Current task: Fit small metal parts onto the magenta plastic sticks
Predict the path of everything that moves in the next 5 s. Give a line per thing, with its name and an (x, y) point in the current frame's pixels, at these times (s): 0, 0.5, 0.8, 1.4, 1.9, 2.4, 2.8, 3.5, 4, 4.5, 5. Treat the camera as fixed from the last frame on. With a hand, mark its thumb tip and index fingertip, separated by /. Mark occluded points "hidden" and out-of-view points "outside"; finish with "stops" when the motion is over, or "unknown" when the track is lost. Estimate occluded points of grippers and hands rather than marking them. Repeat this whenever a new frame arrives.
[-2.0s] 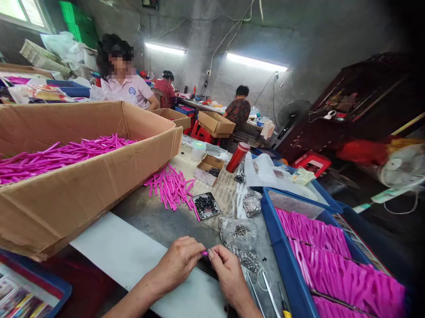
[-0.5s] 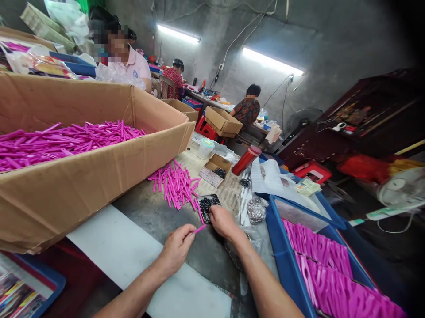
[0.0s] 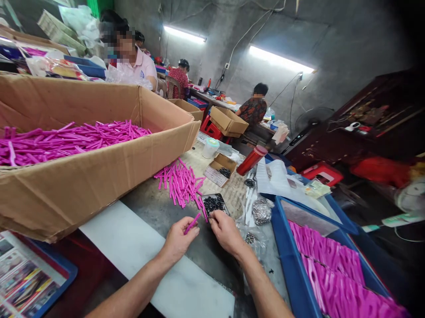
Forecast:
magenta plastic stick: (193, 223) (193, 226) (194, 227) (197, 232) (198, 233) (201, 226) stops
small black metal clip: hidden (201, 228) (202, 228) (204, 232) (204, 236) (209, 229) (208, 224) hidden hidden hidden hidden
left hand: (197, 230)/(197, 229) (198, 230)/(197, 233) (198, 231)/(197, 237) (199, 235)/(197, 243) (200, 236)/(199, 244) (201, 232)/(205, 233) (202, 233)/(204, 239) (203, 236)/(204, 242) stops
right hand: (212, 219)/(209, 223) (205, 230)/(203, 235) (207, 230)/(204, 235) (208, 235)/(206, 240) (207, 239)/(207, 245) (213, 231)/(211, 234) (211, 226)/(208, 228) (208, 226)/(205, 229) (208, 225)/(206, 230) (209, 225)/(206, 232) (260, 230)/(255, 229)

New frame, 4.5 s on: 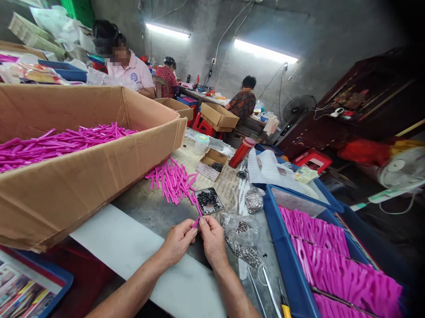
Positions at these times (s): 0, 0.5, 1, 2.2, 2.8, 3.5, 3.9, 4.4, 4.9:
left hand: (197, 229)/(196, 237) (197, 227)/(195, 237) (198, 227)/(195, 235) (195, 228)/(200, 230) (195, 229)/(201, 225) stops
right hand: (201, 219)/(199, 226) (250, 217)/(246, 218) (242, 227)/(237, 229) (229, 239)/(229, 240) (218, 246)/(214, 248) stops

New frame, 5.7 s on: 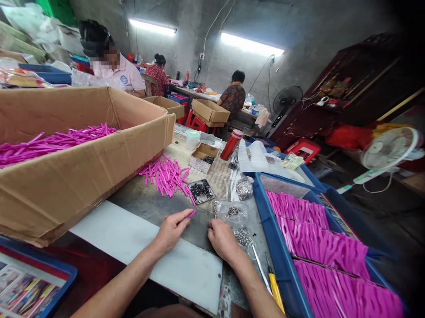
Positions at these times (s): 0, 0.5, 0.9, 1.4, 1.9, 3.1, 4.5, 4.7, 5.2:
magenta plastic stick: (191, 215) (201, 221) (211, 226) stops
left hand: (189, 220)/(194, 210) (198, 228)/(205, 218) (207, 234)/(214, 223) (208, 235)/(215, 225) (205, 237)/(213, 225) stops

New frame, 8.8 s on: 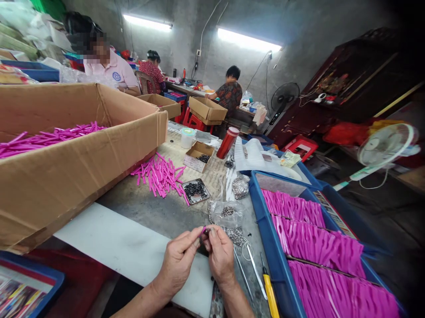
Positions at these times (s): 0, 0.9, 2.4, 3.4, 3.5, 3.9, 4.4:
magenta plastic stick: (203, 231) (203, 232) (189, 223) stops
left hand: (198, 242)/(206, 229) (200, 243)/(206, 230) (187, 231)/(192, 220) stops
right hand: (211, 230)/(203, 234) (212, 228)/(205, 238) (200, 194)/(198, 199) (231, 201)/(229, 207) (232, 208)/(230, 213) (225, 212)/(223, 214) (226, 212)/(224, 213)

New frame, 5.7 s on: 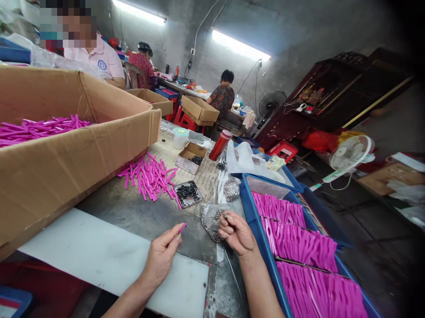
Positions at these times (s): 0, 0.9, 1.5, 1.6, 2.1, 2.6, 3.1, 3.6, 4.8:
magenta plastic stick: (183, 228) (183, 229) (183, 229) (183, 229) (182, 230) (189, 235) (196, 240) stops
small silver metal pin: (223, 216) hidden hidden hidden hidden (199, 236) stops
left hand: (182, 236)/(184, 225) (181, 237)/(186, 225) (181, 238)/(185, 225) (181, 237)/(185, 225) (181, 238)/(184, 224) (186, 246)/(192, 232) (193, 250)/(201, 238) stops
right hand: (227, 217)/(227, 219) (200, 244)/(195, 249) (198, 241)/(195, 244) (198, 241)/(195, 243) (199, 239)/(195, 240) (200, 237)/(201, 239) (204, 240)/(203, 241) (203, 238)/(199, 243) (203, 236)/(198, 241)

